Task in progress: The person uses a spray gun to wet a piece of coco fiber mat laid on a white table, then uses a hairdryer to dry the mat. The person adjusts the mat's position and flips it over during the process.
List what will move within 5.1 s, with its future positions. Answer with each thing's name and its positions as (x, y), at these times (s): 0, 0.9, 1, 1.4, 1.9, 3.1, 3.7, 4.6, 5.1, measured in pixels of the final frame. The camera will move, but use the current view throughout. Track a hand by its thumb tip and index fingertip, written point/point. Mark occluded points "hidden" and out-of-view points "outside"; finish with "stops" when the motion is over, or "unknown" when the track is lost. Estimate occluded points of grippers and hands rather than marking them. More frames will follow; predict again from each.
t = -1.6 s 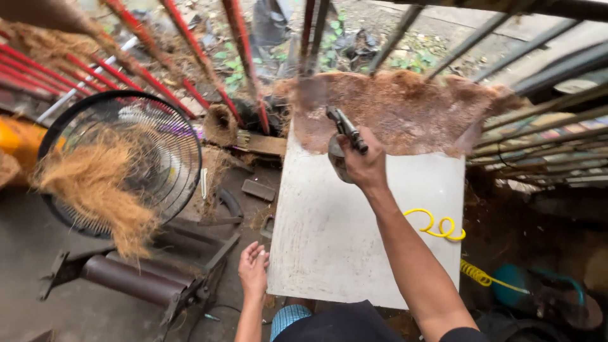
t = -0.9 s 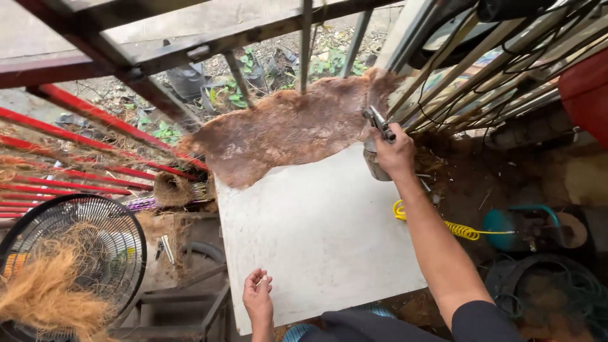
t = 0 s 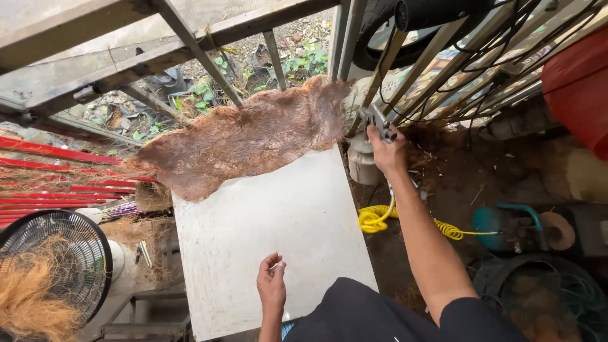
metal spray gun with canister: (367, 145) (271, 57) (252, 53) (246, 48) (261, 72) stops
brown coco fiber mat: (245, 136) (245, 136) (245, 136) (245, 136) (245, 136) (245, 136) (235, 147) (228, 149) (206, 182)
left hand: (280, 265)/(277, 256) (247, 173)/(266, 177) (232, 199)/(253, 197) (240, 232)/(244, 224) (261, 218)/(284, 191) (237, 235)/(246, 219) (158, 176)/(138, 172) (144, 187)/(136, 183) (83, 277)/(73, 271)
right hand: (369, 128)/(379, 136) (263, 16)/(264, 23) (238, 7)/(242, 19) (240, 27)/(249, 25) (277, 207)/(267, 173) (272, 206)/(265, 187) (338, 110)/(357, 102) (346, 112)/(351, 104) (338, 132)/(340, 118)

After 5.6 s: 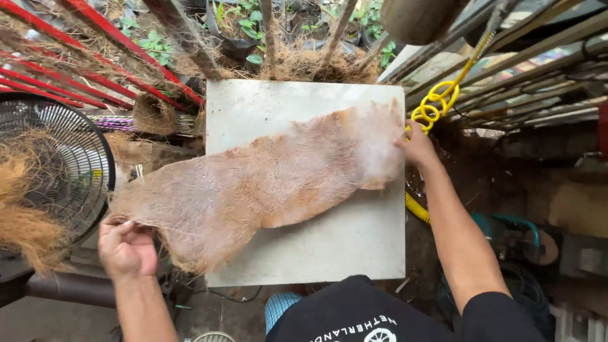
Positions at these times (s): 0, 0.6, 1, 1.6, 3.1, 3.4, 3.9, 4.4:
brown coco fiber mat: (266, 182) (266, 184) (278, 188) (289, 213) (269, 224) (269, 224) (269, 224) (262, 223)
black hairdryer: hidden outside outside hidden (269, 233) (284, 183) (290, 167) (239, 206)
left hand: (131, 230)/(120, 222) (152, 227)/(139, 225) (171, 239)/(155, 237) (163, 294)/(141, 282) (233, 328)/(231, 325) outside (218, 313)/(213, 309) (201, 281)/(184, 282)
right hand: (396, 143)/(403, 124) outside outside outside (272, 294)/(288, 281) (287, 243)/(292, 223) (280, 227)/(297, 227) (227, 270)/(245, 269)

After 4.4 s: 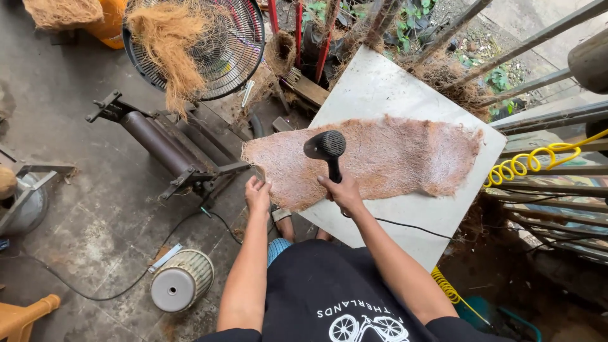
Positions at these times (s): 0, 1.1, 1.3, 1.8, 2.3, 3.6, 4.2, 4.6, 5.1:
black hairdryer: (327, 147) (299, 146) (293, 148) (288, 161) (285, 174) (297, 170) (321, 165) (283, 183) (355, 166)
left hand: (270, 183)/(252, 178) (254, 184)/(254, 180) (251, 183)/(252, 181) (267, 180)/(251, 176) (259, 183)/(257, 176) (263, 168)/(253, 167) (252, 172)/(248, 167) (243, 172)/(243, 171) (260, 176)/(254, 173)
right hand: (317, 176)/(328, 185) (288, 175)/(299, 181) (284, 178)/(295, 183) (282, 189)/(294, 192) (284, 205)/(295, 205) (289, 200)/(301, 204) (307, 192)/(316, 203) (282, 208)/(297, 206) (340, 193)/(347, 199)

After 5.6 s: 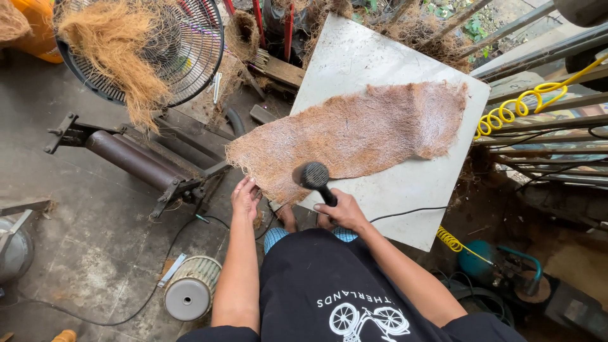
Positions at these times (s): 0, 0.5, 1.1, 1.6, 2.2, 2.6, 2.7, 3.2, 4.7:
black hairdryer: (313, 177) (308, 186) (289, 190) (302, 142) (285, 129) (348, 102) (374, 97) (466, 100) (301, 126)
left hand: (254, 179)/(248, 176) (252, 181)/(250, 180) (252, 179)/(251, 178) (246, 176)/(243, 171) (253, 173)/(244, 166) (251, 176)/(245, 169) (250, 176)/(244, 169) (251, 176)/(243, 170) (249, 178)/(235, 177)
right hand: (316, 205)/(327, 203) (311, 214)/(325, 211) (298, 218)/(312, 212) (292, 178)/(304, 181) (283, 164)/(296, 164) (334, 134)/(343, 140) (357, 127)/(365, 134) (438, 121)/(440, 132) (295, 160)/(308, 167)

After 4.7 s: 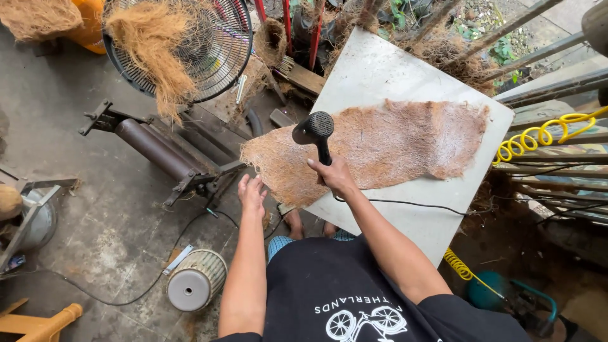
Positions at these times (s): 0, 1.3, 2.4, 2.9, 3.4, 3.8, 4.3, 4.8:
black hairdryer: (314, 130) (275, 157) (328, 140) (296, 164) (318, 176) (341, 175) (355, 176) (367, 175)
left hand: (261, 176)/(248, 175) (253, 165)/(249, 161) (264, 168)/(257, 166) (267, 171)/(263, 169) (268, 173)/(263, 170) (268, 176)/(263, 172) (267, 178)/(264, 176) (270, 179)/(265, 178)
right hand: (306, 162)/(317, 171) (273, 187)/(285, 191) (311, 166)/(319, 179) (293, 194)/(303, 197) (314, 203)/(325, 205) (330, 207)/(339, 211) (347, 206)/(355, 211) (361, 206)/(370, 210)

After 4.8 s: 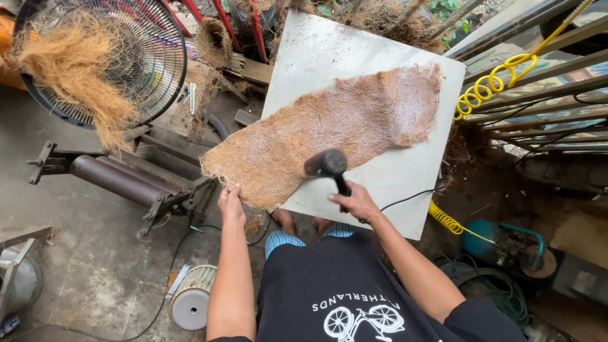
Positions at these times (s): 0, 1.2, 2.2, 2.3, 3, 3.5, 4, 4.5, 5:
black hairdryer: (328, 164) (413, 136) (398, 140) (391, 141) (360, 148) (368, 123) (334, 130) (338, 125) (349, 117)
left hand: (237, 188)/(232, 188) (318, 198)/(318, 200) (324, 195)/(318, 195) (326, 197)/(318, 195) (325, 213)/(319, 188) stops
right hand: (328, 197)/(338, 198) (400, 163)/(408, 170) (390, 169)/(399, 176) (385, 171)/(395, 176) (361, 177)/(371, 177) (359, 154)/(369, 162) (332, 162)/(343, 164) (337, 156)/(347, 157) (342, 147)/(353, 153)

